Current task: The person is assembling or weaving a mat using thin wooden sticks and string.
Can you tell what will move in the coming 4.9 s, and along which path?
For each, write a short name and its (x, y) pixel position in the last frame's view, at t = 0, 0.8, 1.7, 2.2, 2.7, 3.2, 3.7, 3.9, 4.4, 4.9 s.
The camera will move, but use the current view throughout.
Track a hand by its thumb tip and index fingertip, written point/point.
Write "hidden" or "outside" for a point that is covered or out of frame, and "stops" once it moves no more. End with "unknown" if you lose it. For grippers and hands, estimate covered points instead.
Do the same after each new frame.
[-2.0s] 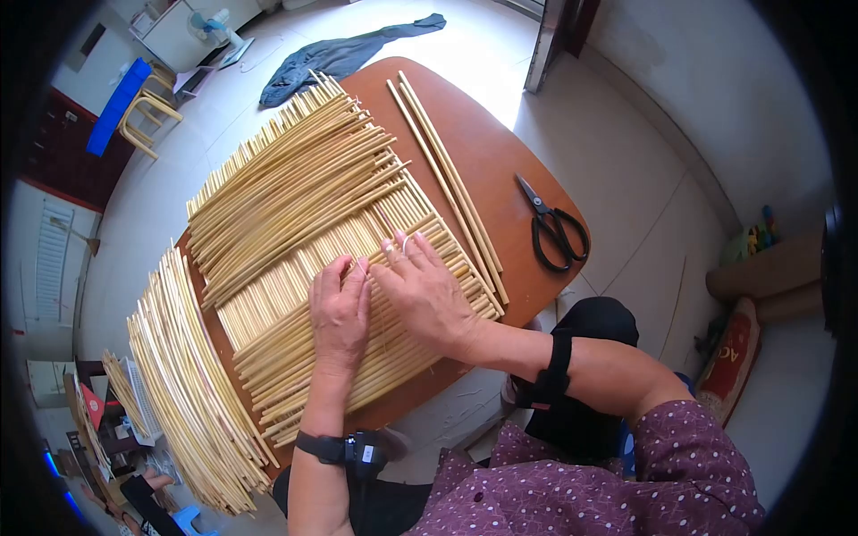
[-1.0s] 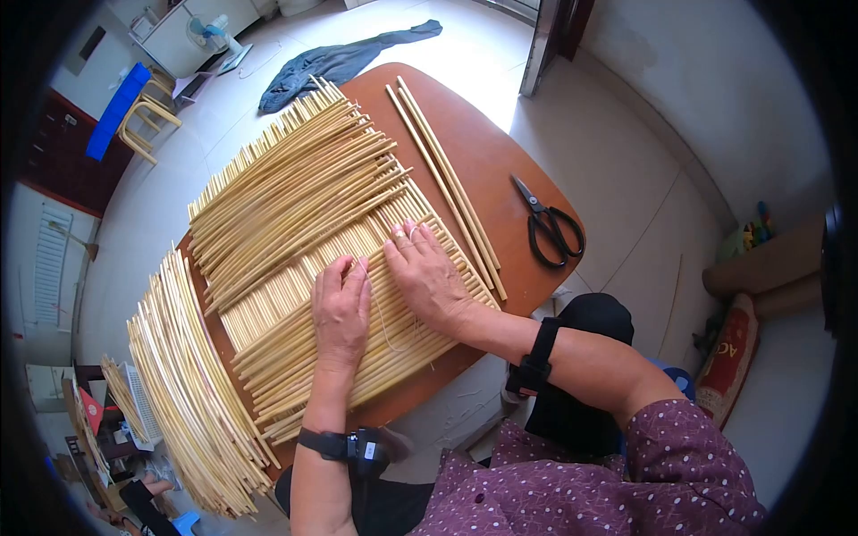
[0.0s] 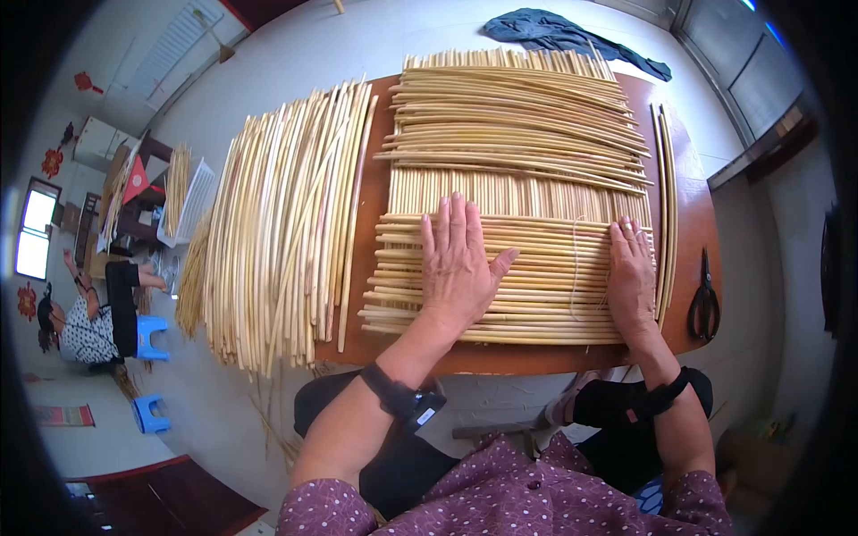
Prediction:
thin wooden stick: hidden hidden hidden hidden hidden (551, 177) (548, 183) (552, 182) (591, 245) (561, 256)
thin wooden stick: hidden hidden hidden hidden hidden (551, 172) (550, 177) (554, 174) (593, 214) (561, 246)
thin white string: (574, 297) (574, 297) (593, 280) (587, 261) (584, 260) (580, 260) (587, 247) (591, 237) (595, 301) (584, 308)
left hand: (515, 251)/(468, 204) (505, 252)/(461, 208) (512, 225)/(494, 185) (557, 184)/(560, 172) (544, 164)/(547, 150) (547, 174)/(546, 164) (539, 186)/(546, 175) (536, 184)/(548, 175) (585, 250)/(568, 273) (534, 267)/(519, 313)

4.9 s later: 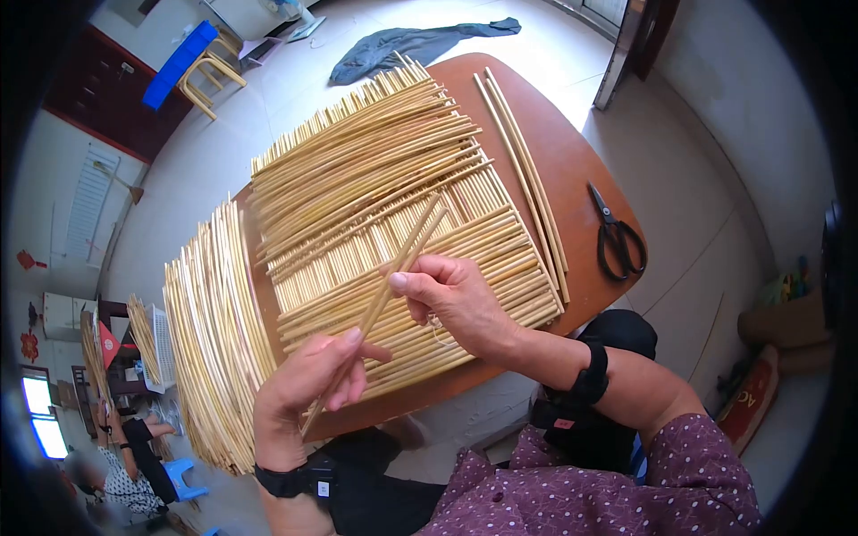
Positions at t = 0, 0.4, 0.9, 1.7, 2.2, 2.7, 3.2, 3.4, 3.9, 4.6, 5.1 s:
thin wooden stick: (381, 303) (385, 299) (383, 266) (348, 281) (383, 257) (392, 252) (352, 270) (340, 265) (331, 273) (356, 255) (411, 243)
thin wooden stick: (377, 295) (381, 295) (379, 261) (325, 286) (383, 252) (395, 245) (332, 273) (310, 273) (299, 286) (338, 260) (417, 236)
thin white string: (440, 331) (439, 331) (434, 325) (435, 327) (440, 318) (445, 323) (441, 330) (445, 331) (447, 331) (442, 329) (456, 319)
left hand: (355, 327)/(382, 361) (362, 325)/(382, 345) (396, 314)/(389, 287) (326, 281)/(341, 273) (316, 280)/(328, 274) (318, 276)/(328, 269) (305, 280)/(321, 270) (260, 289)/(280, 278) (253, 302)/(269, 289) (267, 284)/(281, 278) (355, 272)/(343, 256)
right hand: (395, 280)/(384, 282) (401, 270)/(388, 273) (458, 216)/(459, 228) (467, 209)/(471, 218) (463, 207)/(450, 208) (468, 206)/(452, 206) (484, 196)/(473, 200) (494, 191)/(482, 195) (490, 194)/(482, 201) (502, 187)/(494, 196) (495, 182)/(481, 192)

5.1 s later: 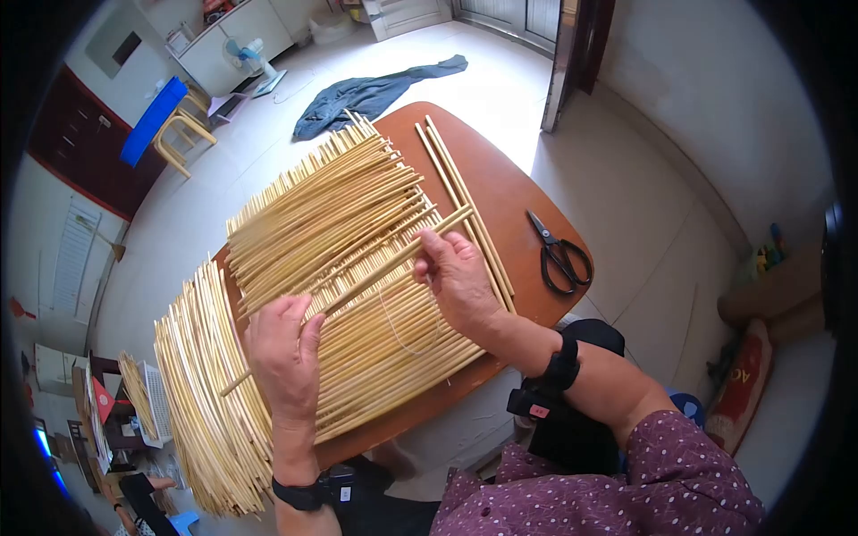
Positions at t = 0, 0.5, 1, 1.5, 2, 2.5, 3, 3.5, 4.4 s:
thin wooden stick: (359, 288) (359, 293) (342, 288) (318, 313) (303, 329) (283, 330) (289, 305) (288, 244) (300, 241)
thin wooden stick: (357, 283) (276, 260) (176, 441) outside outside hidden hidden hidden hidden
thin white string: (408, 348) (396, 353) (408, 362) (413, 333) (409, 349) (400, 360) (400, 363) (400, 342) (403, 324)
left hand: (317, 316)/(306, 304) (265, 298)/(262, 294) (204, 483)/(204, 480) outside/(350, 534) (370, 521)/(372, 517) (227, 499)/(228, 494) (207, 402)/(204, 399) (274, 314)/(273, 309) (296, 282)/(296, 278)
right hand: (426, 227)/(417, 237) (433, 232)/(423, 246) (432, 233)/(422, 237) (414, 262)/(401, 263) (393, 274)/(380, 274) (381, 271)/(366, 275) (414, 244)/(395, 248) (450, 204)/(430, 208) (457, 196)/(437, 199)

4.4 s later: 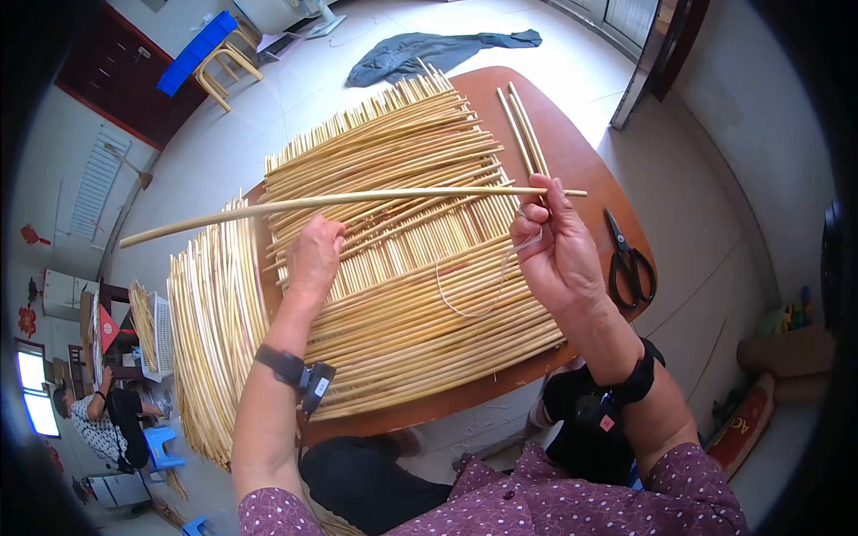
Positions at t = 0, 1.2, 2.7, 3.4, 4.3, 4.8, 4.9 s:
thin wooden stick: (362, 196) (395, 328) (399, 284) (400, 285) (365, 296) (385, 286) (389, 282)
thin wooden stick: (382, 224) (386, 308) (396, 277) (397, 279) (363, 290) (382, 280) (387, 277)
left hand: (340, 237)/(339, 232) (325, 343)/(320, 310) (327, 315)/(337, 301) (333, 315)/(340, 304) (285, 324)/(300, 316) (288, 322)/(297, 312) (291, 317)/(301, 308)
right hand: (559, 182)/(537, 180) (483, 225)/(466, 228) (477, 232)/(457, 234) (477, 231)/(460, 233) (511, 216)/(502, 222) (514, 214)/(512, 226) (516, 213)/(514, 225)

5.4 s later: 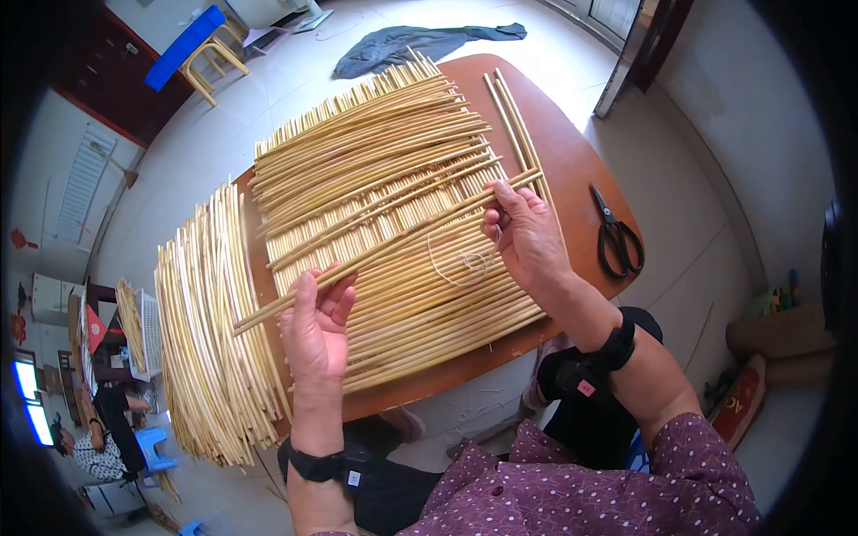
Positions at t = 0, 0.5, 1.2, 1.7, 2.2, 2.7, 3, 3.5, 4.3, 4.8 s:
thin wooden stick: (394, 247) (393, 267) (416, 270) (414, 272) (389, 232) (411, 220) (415, 218) (416, 218) (403, 226) (405, 226)
thin wooden stick: (391, 241) (391, 260) (412, 264) (411, 266) (387, 227) (410, 215) (413, 214) (414, 214) (401, 222) (403, 222)
thin white string: (454, 283) (453, 280) (461, 277) (459, 277) (446, 242) (454, 266) (451, 269) (450, 272) (454, 284) (456, 285)
left hand: (303, 276)/(315, 271) (395, 278)/(393, 257) (413, 281)/(419, 259) (411, 283)/(415, 261) (406, 230)/(412, 213) (430, 221)/(435, 208) (429, 222)/(435, 208) (428, 223)/(435, 209) (433, 223)/(433, 215) (435, 222)/(434, 215)
right hand: (499, 182)/(497, 193) (477, 206)/(467, 211) (468, 225)/(454, 231) (466, 223)/(453, 233) (443, 295)/(427, 269) (481, 259)/(484, 254) (489, 247)/(490, 239) (491, 237)/(492, 231) (488, 224)/(488, 219) (492, 224)/(487, 214)

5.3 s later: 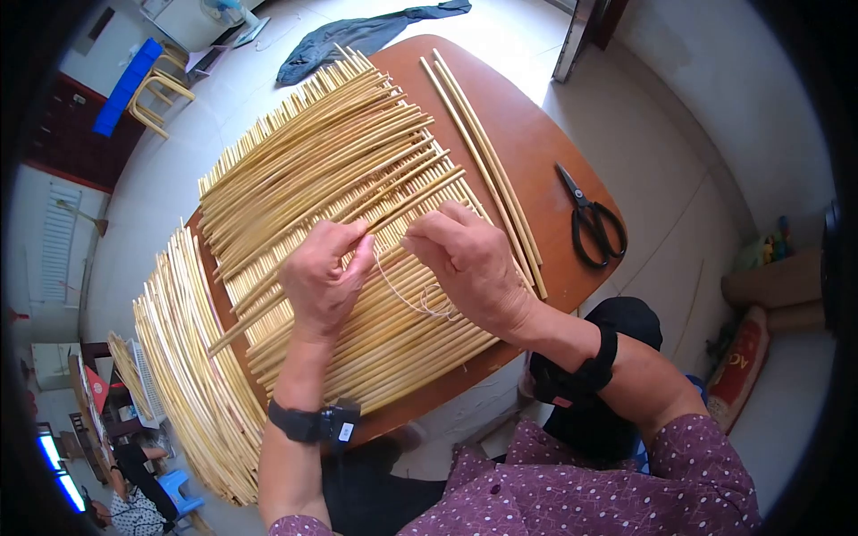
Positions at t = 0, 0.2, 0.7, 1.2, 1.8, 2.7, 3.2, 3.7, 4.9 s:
thin wooden stick: (342, 251) (333, 268) (334, 295) (333, 298) stops
thin wooden stick: (339, 245) (329, 263) (329, 290) (329, 293) stops
thin white string: (409, 304) (400, 296) (376, 275) (374, 275) (375, 275) (376, 274) (376, 273) (375, 276) (372, 286)
left hand: (366, 238)/(365, 226) (349, 255)/(345, 242) (347, 284)/(338, 271) (347, 289)/(340, 276) (346, 289)/(337, 277) (349, 290)/(340, 279) (346, 289)/(337, 279) (349, 290)/(339, 279) (355, 290)/(340, 279)
right hand: (415, 243)/(419, 235) (394, 263)/(396, 260) (384, 303)/(383, 294) (384, 301)/(380, 293) (381, 304)/(377, 292) (382, 303)/(377, 291) (382, 303)/(378, 292) (385, 302)/(387, 301) (376, 290)/(368, 286)

